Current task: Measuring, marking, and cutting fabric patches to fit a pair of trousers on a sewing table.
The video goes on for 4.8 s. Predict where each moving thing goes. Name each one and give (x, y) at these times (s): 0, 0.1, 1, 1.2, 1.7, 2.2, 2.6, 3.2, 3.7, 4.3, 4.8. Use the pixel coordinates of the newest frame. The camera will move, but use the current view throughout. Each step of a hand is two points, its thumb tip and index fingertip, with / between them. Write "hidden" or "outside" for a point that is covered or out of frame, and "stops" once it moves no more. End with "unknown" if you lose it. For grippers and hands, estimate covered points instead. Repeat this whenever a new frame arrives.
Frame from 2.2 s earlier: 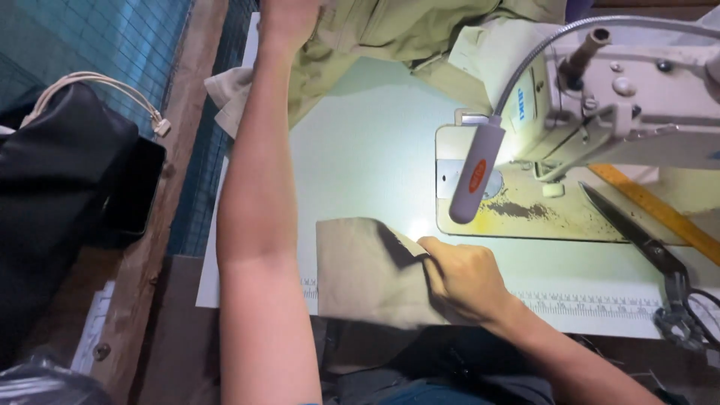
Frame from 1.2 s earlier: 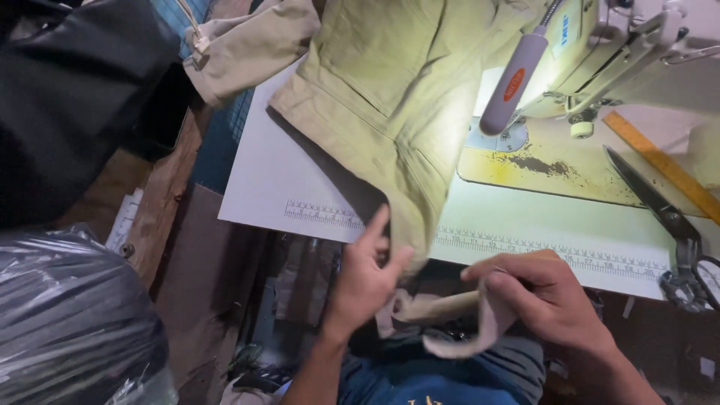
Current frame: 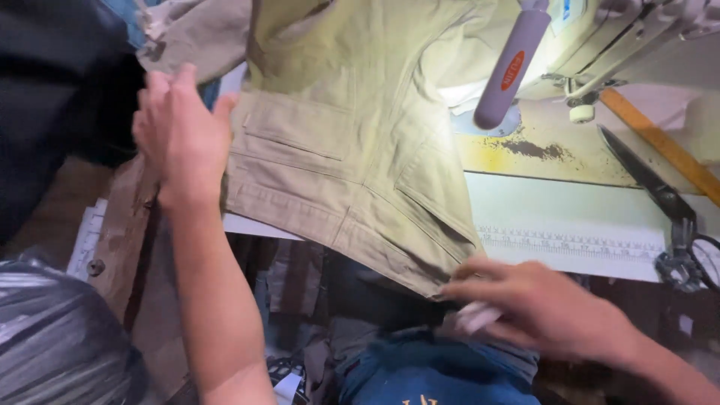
khaki trousers: (354, 118) (368, 123) (352, 134) (352, 134) (357, 145) (345, 137) (345, 122) (344, 142) (346, 153) (348, 131) (340, 110)
beige fabric piece: (472, 320) (502, 273) (556, 260) (492, 265) (548, 240) (510, 237) (495, 253) (495, 261) (501, 251) (481, 252) (505, 268)
left hand: (234, 100)/(202, 83) (297, 96)/(289, 76) (404, 171)/(367, 125) (409, 175)/(371, 129) (387, 178)/(351, 132) (462, 211)/(453, 154) (455, 194)/(443, 125) (465, 212)/(467, 175) (458, 225)/(446, 218) (461, 226)/(446, 219) (458, 222)/(471, 193)
right hand: (467, 320)/(443, 294) (543, 245)/(512, 230) (522, 213)/(524, 222) (473, 234)/(474, 255) (536, 204)/(541, 199) (508, 169)/(501, 163) (484, 253)/(478, 236) (488, 248)/(470, 221) (488, 243)/(483, 223) (489, 205)/(475, 183) (501, 244)/(476, 210)

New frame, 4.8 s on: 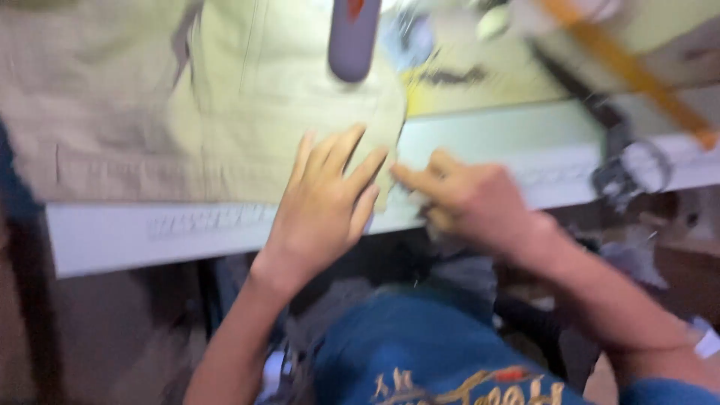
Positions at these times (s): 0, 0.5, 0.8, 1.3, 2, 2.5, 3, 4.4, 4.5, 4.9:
khaki trousers: (197, 79) (164, 6) stops
beige fabric piece: (439, 225) (438, 238) (440, 237) (447, 273) (433, 279) (344, 288) (349, 317) (458, 250) (453, 250) (458, 242)
left hand: (375, 191)/(382, 154) (382, 186)/(381, 133) (372, 197)/(373, 157) (437, 273)/(436, 257) (430, 272)/(435, 263) (441, 297)/(439, 309) (352, 230)/(353, 212) (438, 256)/(429, 237) (417, 263)/(411, 248) (416, 277)/(410, 263)
right hand: (432, 199)/(397, 168) (421, 195)/(391, 158) (440, 222)/(425, 189) (479, 301)/(444, 218) (425, 278)/(430, 280) (406, 283)/(402, 282) (406, 303)/(400, 302) (466, 227)/(458, 238) (467, 222)/(458, 230) (517, 204)/(488, 195)

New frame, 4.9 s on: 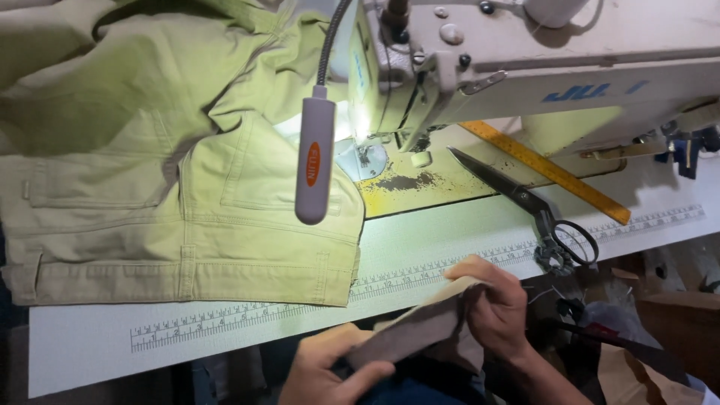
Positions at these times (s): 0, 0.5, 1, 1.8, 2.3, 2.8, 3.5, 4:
khaki trousers: (169, 141) (169, 141) (169, 141) (169, 141) (169, 141) (169, 141) (210, 246) (197, 246)
beige fabric piece: (425, 326) (411, 290) (406, 292) (407, 289) (410, 288) (408, 287) (436, 286) (434, 281)
left hand: (390, 365)/(384, 351) (379, 337)/(375, 348) (373, 330)/(374, 338) (368, 326)/(358, 353) (365, 340)/(342, 367) (380, 339)/(358, 357) (302, 270)/(305, 270) (286, 231)/(285, 248)
right hand: (470, 287)/(447, 278) (454, 239)/(457, 245) (441, 238)/(445, 239) (448, 233)/(447, 239) (447, 234)/(445, 237) (448, 239)/(446, 237) (492, 259)/(486, 257) (487, 256)/(484, 248)

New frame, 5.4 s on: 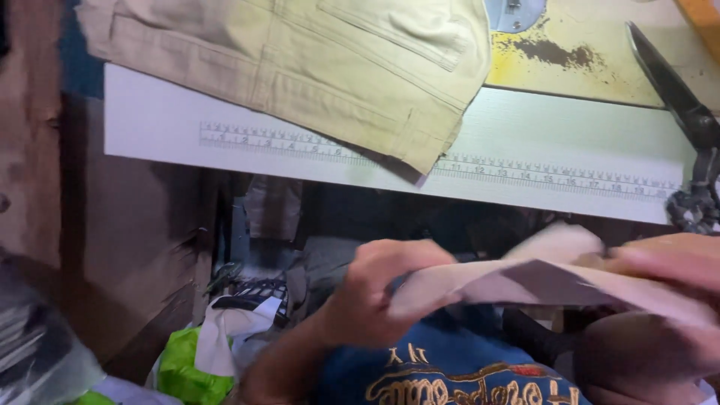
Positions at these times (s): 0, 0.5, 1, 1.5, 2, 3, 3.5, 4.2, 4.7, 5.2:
beige fabric piece: (540, 281) (448, 176) (352, 65) (375, 75) (369, 61) (375, 28) (368, 3) (342, 39) (346, 93) (351, 80)

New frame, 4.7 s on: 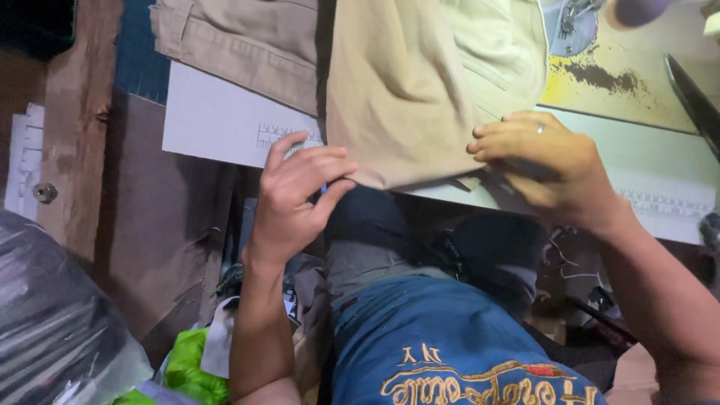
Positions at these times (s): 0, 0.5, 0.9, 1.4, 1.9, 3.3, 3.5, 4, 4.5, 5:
khaki trousers: (276, 51) (276, 51) (276, 51) (276, 51) (276, 51) (276, 51) (276, 51) (276, 51) (276, 51) outside
beige fabric piece: (399, 101) (405, 90) (404, 86) (423, 93) (432, 143) (594, 84) (454, 183) (583, 319) (585, 222) (543, 168)
left hand: (353, 175)/(355, 173) (349, 138)/(346, 140) (350, 139)/(346, 139) (341, 148)/(361, 143) (357, 244)/(409, 241) outside (393, 263)/(371, 243) (582, 336)/(538, 279) (580, 219)/(566, 196) (506, 151)/(495, 74)
right hand: (483, 169)/(478, 164) (486, 124)/(484, 116) (480, 130)/(482, 125) (533, 137)/(532, 130) (577, 198)/(550, 168) outside outside/(696, 88) (710, 351)/(625, 328) (612, 214)/(625, 202) (578, 178)/(601, 153)

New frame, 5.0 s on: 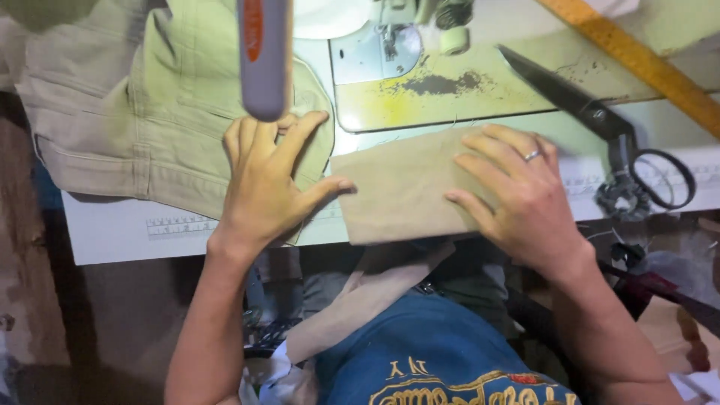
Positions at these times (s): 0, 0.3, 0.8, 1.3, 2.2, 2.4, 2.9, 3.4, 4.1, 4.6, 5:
khaki trousers: (163, 96) (147, 102) (171, 114) (171, 114) (171, 114) (171, 114) (171, 114) (171, 114) (191, 129) stops
beige fabric piece: (411, 189) (408, 196) (398, 196) (399, 196) (402, 207) (401, 205) (415, 185) (404, 187) (425, 190) (423, 191) (418, 193)
left hand: (357, 189)/(326, 119) (330, 199)/(311, 136) (348, 184)/(332, 146) (335, 158)/(347, 141) (337, 195)/(347, 196) (326, 190)/(345, 187) (209, 301)/(224, 283) (297, 206)/(295, 171) (342, 170)/(340, 127) (368, 190)/(350, 149) (368, 194)/(351, 138)
right hand: (447, 189)/(458, 161) (444, 198)/(457, 161) (460, 157)/(467, 126) (456, 184)/(458, 153) (480, 167)/(461, 176) (488, 163)/(468, 165) (474, 160)/(476, 133) (434, 183)/(429, 166) (419, 219)/(410, 193) (419, 221)/(406, 200) (390, 223)/(385, 189)

